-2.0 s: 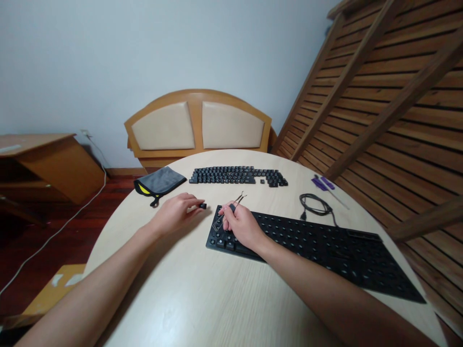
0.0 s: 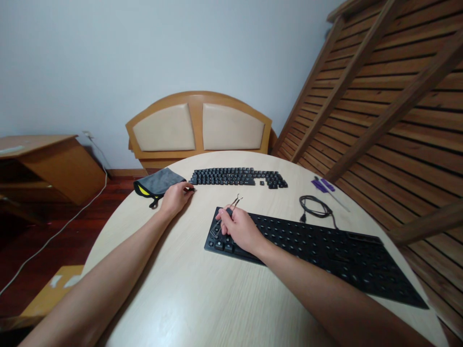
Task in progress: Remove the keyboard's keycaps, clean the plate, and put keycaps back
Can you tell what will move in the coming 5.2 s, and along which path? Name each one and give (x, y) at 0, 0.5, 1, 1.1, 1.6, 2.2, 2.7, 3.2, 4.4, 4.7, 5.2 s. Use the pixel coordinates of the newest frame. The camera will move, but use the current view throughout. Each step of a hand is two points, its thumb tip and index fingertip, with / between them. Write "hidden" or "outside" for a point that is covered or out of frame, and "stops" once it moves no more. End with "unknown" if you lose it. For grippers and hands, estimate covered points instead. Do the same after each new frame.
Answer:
wire keycap puller: (229, 212) (229, 213) (229, 212) (228, 212) (228, 210) (238, 220) (237, 222) (238, 222) (240, 217) stops
small black keycap: (219, 246) (219, 246) (219, 246) (219, 246) (219, 246) (219, 246) (219, 246) (220, 245) (199, 179) (196, 185) (195, 185)
left hand: (192, 192)/(193, 189) (190, 191)/(192, 187) (188, 188)/(191, 186) (188, 188)/(190, 185) (193, 188)/(193, 186) (220, 254)/(221, 235) (222, 254)/(218, 243) (224, 252)/(216, 247) (200, 186)/(201, 183) (197, 187)/(198, 185) (195, 187)/(197, 184)
right hand: (220, 210)/(218, 221) (219, 209)/(218, 221) (219, 210)/(218, 222) (218, 209)/(217, 221) (219, 207)/(216, 220) (228, 218)/(228, 231) (226, 221)/(226, 232) (227, 221)/(227, 231) (228, 214)/(228, 224) stops

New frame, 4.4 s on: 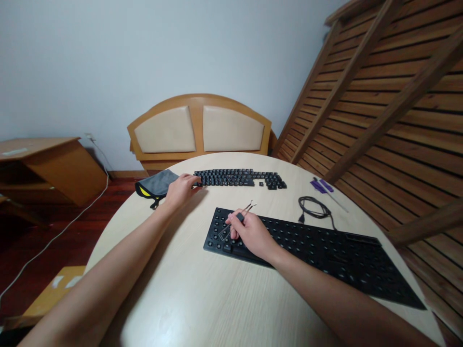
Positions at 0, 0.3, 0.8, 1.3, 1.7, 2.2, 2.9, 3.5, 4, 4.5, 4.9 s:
left hand: (200, 188)/(201, 184) (197, 189)/(198, 186) (196, 188)/(197, 185) (198, 189)/(200, 185) (221, 225)/(223, 221) (229, 263)/(227, 239) (231, 256)/(225, 246) (230, 255)/(224, 246) stops
right hand: (227, 214)/(228, 225) (227, 216)/(227, 227) (227, 216)/(227, 228) (231, 211)/(229, 225) (232, 213)/(231, 227) (230, 219)/(232, 230) (229, 222)/(232, 234) (230, 224)/(232, 234) (229, 224)/(232, 234) (230, 221)/(233, 233) (226, 223)/(231, 235)

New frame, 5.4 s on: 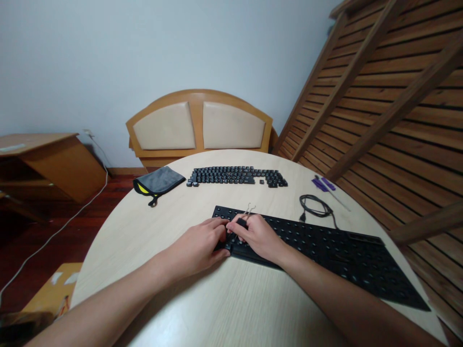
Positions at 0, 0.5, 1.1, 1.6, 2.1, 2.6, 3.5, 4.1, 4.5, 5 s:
wire keycap puller: (241, 223) (243, 221) (243, 221) (246, 215) (246, 217) (246, 218) (245, 218) (256, 217) (267, 220) (273, 225)
small black keycap: (227, 247) (227, 247) (226, 244) (217, 207) (201, 182) stops
left hand: (228, 252)/(223, 245) (228, 251)/(224, 248) (231, 251)/(228, 252) (220, 212)/(215, 208) (204, 186)/(204, 184) (201, 186)/(201, 183) (202, 186)/(204, 181) (225, 226)/(234, 223) (244, 257)/(242, 244) (243, 257)/(246, 250)
right hand: (225, 223)/(230, 236) (228, 219)/(231, 231) (228, 219)/(231, 231) (233, 209)/(234, 224) (232, 211)/(234, 226) (231, 211)/(233, 226) (231, 211)/(233, 227) (244, 219)/(247, 230) (254, 223)/(261, 237) (260, 231)/(263, 236)

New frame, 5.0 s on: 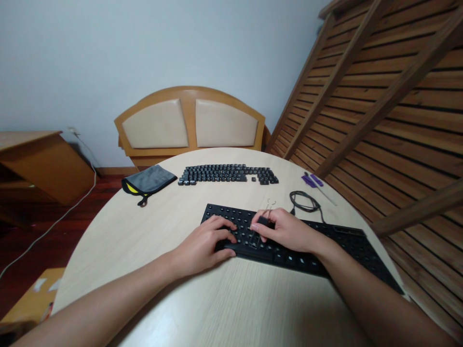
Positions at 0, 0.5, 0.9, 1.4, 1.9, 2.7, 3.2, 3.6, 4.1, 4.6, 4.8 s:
black keyboard: (289, 242) (289, 242) (289, 243) (277, 242) (271, 243) (268, 241) stops
wire keycap puller: (263, 221) (271, 223) (274, 223) (267, 227) (258, 226) (260, 215) stops
black spacebar keycap: (253, 254) (253, 254) (253, 254) (253, 254) (253, 254) (235, 242) (210, 185) stops
left hand: (234, 253)/(237, 247) (234, 253)/(235, 247) (235, 253)/(234, 246) (231, 255)/(225, 248) (246, 262)/(244, 253) (236, 250)/(238, 243) (213, 189)/(217, 184) (215, 188)/(218, 186) (208, 189)/(209, 184) (206, 185)/(207, 183) (205, 185)/(207, 183)
right hand: (250, 227)/(253, 232) (257, 230)/(261, 233) (260, 235)/(265, 235) (252, 239)/(259, 238) (243, 230)/(252, 239) (245, 210)/(249, 223) (243, 213)/(249, 227) stops

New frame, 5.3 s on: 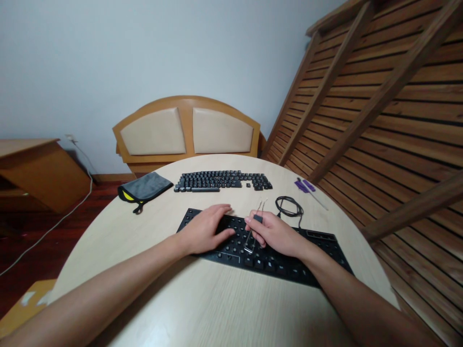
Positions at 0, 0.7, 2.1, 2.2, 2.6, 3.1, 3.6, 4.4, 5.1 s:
black keyboard: (260, 246) (241, 246) (232, 245) stops
wire keycap puller: (257, 220) (246, 229) (244, 233) (244, 233) (247, 227) (251, 222) (251, 223) (250, 224) (241, 231)
small black keycap: (247, 262) (247, 262) (247, 262) (247, 262) (226, 254) (226, 203) (224, 189) stops
left hand: (232, 231)/(233, 210) (223, 267)/(229, 233) (230, 268)/(227, 260) (230, 266)/(227, 260) (231, 263)/(228, 256) (226, 206)/(227, 202) (223, 191)/(226, 189) (221, 190)/(224, 187) (241, 232)/(242, 232)
right hand: (241, 218)/(247, 230) (232, 231)/(235, 237) (230, 230)/(235, 245) (231, 229)/(237, 245) (233, 224)/(236, 237) (239, 219)/(242, 232) (239, 220)/(243, 233) (236, 222)/(241, 234) (230, 241)/(239, 251)

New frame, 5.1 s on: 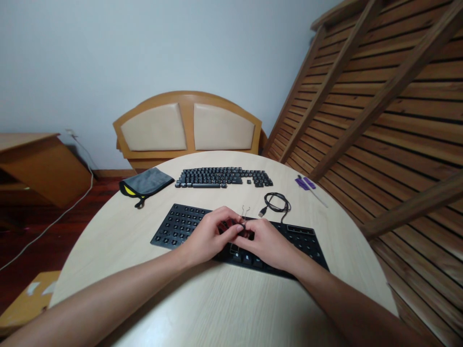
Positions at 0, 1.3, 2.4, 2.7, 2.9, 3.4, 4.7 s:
black keyboard: (238, 240) (238, 240) (238, 240) (238, 240) (238, 240) (238, 240) (226, 241)
wire keycap puller: (242, 227) (223, 224) (206, 222) (209, 222) (210, 224) (212, 227) (219, 239)
small black keycap: (236, 257) (236, 257) (228, 246) (235, 207) (234, 193) (230, 185) (228, 186)
left hand: (242, 226)/(243, 227) (231, 233)/(229, 233) (215, 220)/(215, 227) (217, 221)/(218, 229) (219, 222)/(219, 231) (220, 226)/(220, 234) (225, 241)/(227, 240)
right hand: (231, 235)/(239, 246) (229, 268)/(226, 245) (231, 253)/(234, 247) (237, 212)/(238, 209) (238, 196)/(236, 193) (233, 186)/(232, 185) (244, 277)/(240, 257)

